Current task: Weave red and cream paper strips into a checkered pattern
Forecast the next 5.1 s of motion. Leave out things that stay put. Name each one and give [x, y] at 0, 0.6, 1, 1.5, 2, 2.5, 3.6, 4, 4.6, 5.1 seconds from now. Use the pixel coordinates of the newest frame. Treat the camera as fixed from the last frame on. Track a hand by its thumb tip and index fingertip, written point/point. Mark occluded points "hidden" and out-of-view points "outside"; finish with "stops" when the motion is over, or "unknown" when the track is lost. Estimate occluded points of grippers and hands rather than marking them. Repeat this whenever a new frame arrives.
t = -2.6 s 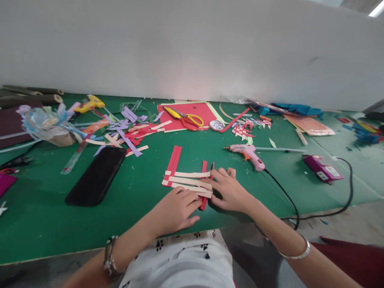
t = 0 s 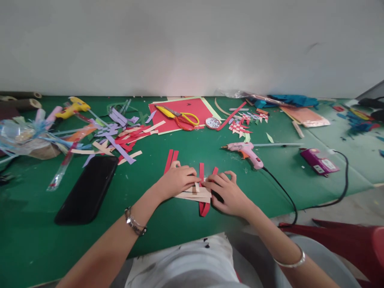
left hand: [195, 181]/[198, 183] [193, 183]/[195, 183] [192, 182]/[194, 183] [193, 180]/[192, 183] [195, 182]/[196, 182] [194, 178]/[193, 182] [192, 179]/[196, 181] [194, 184]/[195, 184] [197, 199]/[198, 185] [198, 193]/[194, 187]
right hand: [213, 194]/[203, 189] [214, 194]/[203, 188] [213, 193]/[200, 186] [213, 193]/[203, 189] [213, 193]/[201, 186] [212, 193]/[201, 185] [212, 193]/[201, 180] [211, 187]/[202, 182] [209, 182]/[199, 184] [206, 181]/[197, 183]

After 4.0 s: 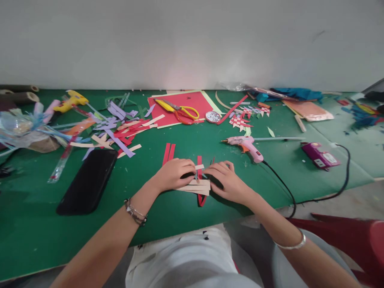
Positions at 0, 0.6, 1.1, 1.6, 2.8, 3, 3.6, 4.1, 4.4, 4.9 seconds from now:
woven cream and red paper strips: [190, 182] [189, 182] [189, 180] [190, 179] [189, 183] [188, 182] [188, 181] [186, 178] [181, 179] [180, 178]
left hand: [194, 177]/[195, 177] [197, 191]/[198, 178] [197, 186]/[194, 180] [195, 180]/[194, 182] [189, 183]/[190, 187] [188, 185]/[190, 189] [192, 185]/[192, 186] [190, 179]/[190, 161] [169, 182]/[171, 176] [170, 203]/[171, 180]
right hand: [211, 180]/[201, 175] [209, 175]/[198, 177] [206, 174]/[196, 176] [209, 171]/[199, 175] [197, 173]/[191, 173] [197, 168]/[190, 167] [202, 172]/[191, 167] [201, 175]/[196, 173] stops

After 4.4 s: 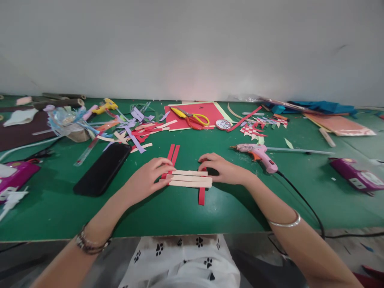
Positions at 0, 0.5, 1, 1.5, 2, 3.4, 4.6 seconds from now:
woven cream and red paper strips: [184, 178] [183, 177] [187, 178] [189, 180] stops
folded red paper strip: [202, 182] [201, 182] [202, 183] [206, 184] [208, 185] [207, 191] [203, 190]
left hand: [171, 177]/[175, 173] [170, 200]/[175, 179] [190, 190]/[194, 181] [197, 186]/[197, 183] [197, 183]/[195, 185] [200, 183]/[194, 189] [197, 183]/[193, 185]
right hand: [204, 178]/[200, 176] [204, 177]/[200, 176] [204, 177]/[202, 176] [207, 178]/[208, 176] [218, 183]/[205, 174] [213, 176]/[202, 171] [217, 181]/[204, 174]

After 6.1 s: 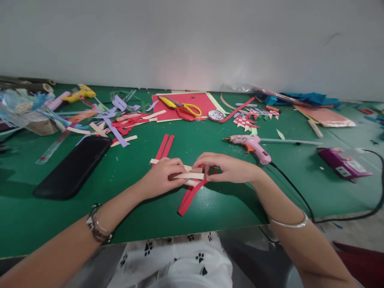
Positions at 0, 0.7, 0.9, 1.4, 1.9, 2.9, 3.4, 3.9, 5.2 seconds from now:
left hand: [187, 178]/[186, 182] [188, 177]/[190, 174] [188, 176]/[186, 177] [187, 170]/[176, 175] [187, 170]/[180, 175] [184, 172]/[189, 175] [184, 173]/[191, 169] [188, 171]/[188, 170] [182, 169]/[184, 171]
right hand: [207, 178]/[194, 173] [204, 177]/[193, 174] [205, 177]/[193, 173] [205, 178]/[193, 171] [204, 177]/[195, 171] [204, 175]/[194, 167] [198, 172]/[192, 165] [204, 177]/[201, 167] [204, 167]/[204, 169]

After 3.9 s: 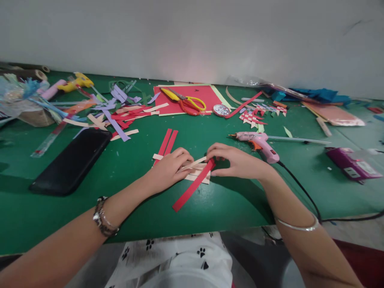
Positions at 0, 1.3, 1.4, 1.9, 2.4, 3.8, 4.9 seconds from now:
woven cream and red paper strips: [185, 169] [186, 169] [185, 169] [182, 167] [181, 167] [171, 165] [172, 172]
folded red paper strip: [194, 186] [192, 186] [191, 185] [192, 184] [194, 184] [185, 179] [177, 178]
left hand: [192, 169]/[192, 168] [187, 167]/[189, 169] [189, 167]/[189, 169] [189, 165]/[189, 168] [188, 167]/[190, 167] [164, 175]/[167, 152] [177, 190]/[180, 163]
right hand: [209, 175]/[207, 165] [209, 165]/[209, 167] [209, 162]/[208, 165] [201, 156]/[202, 160] [204, 166]/[198, 157] [189, 155]/[185, 156] [190, 157]/[186, 158]

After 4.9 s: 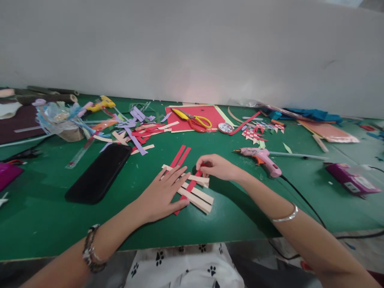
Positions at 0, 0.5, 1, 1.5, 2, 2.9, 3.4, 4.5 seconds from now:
woven cream and red paper strips: [185, 184] [182, 183] [180, 182] stops
folded red paper strip: [190, 189] [186, 187] [184, 183] [182, 186] [184, 185] [184, 184] [182, 184] [177, 179]
left hand: [191, 201]/[191, 175] [182, 203]/[184, 170] [176, 203]/[180, 170] [178, 206]/[182, 175] [180, 196]/[182, 174] [177, 188]/[181, 174] [176, 188]/[181, 175] [176, 186]/[178, 178]
right hand: [201, 170]/[198, 171] [200, 170]/[198, 171] [198, 168]/[195, 168] [195, 168]/[193, 165] [192, 178]/[198, 179] [197, 175]/[192, 169] [191, 171]/[196, 175] [186, 162]/[193, 170]

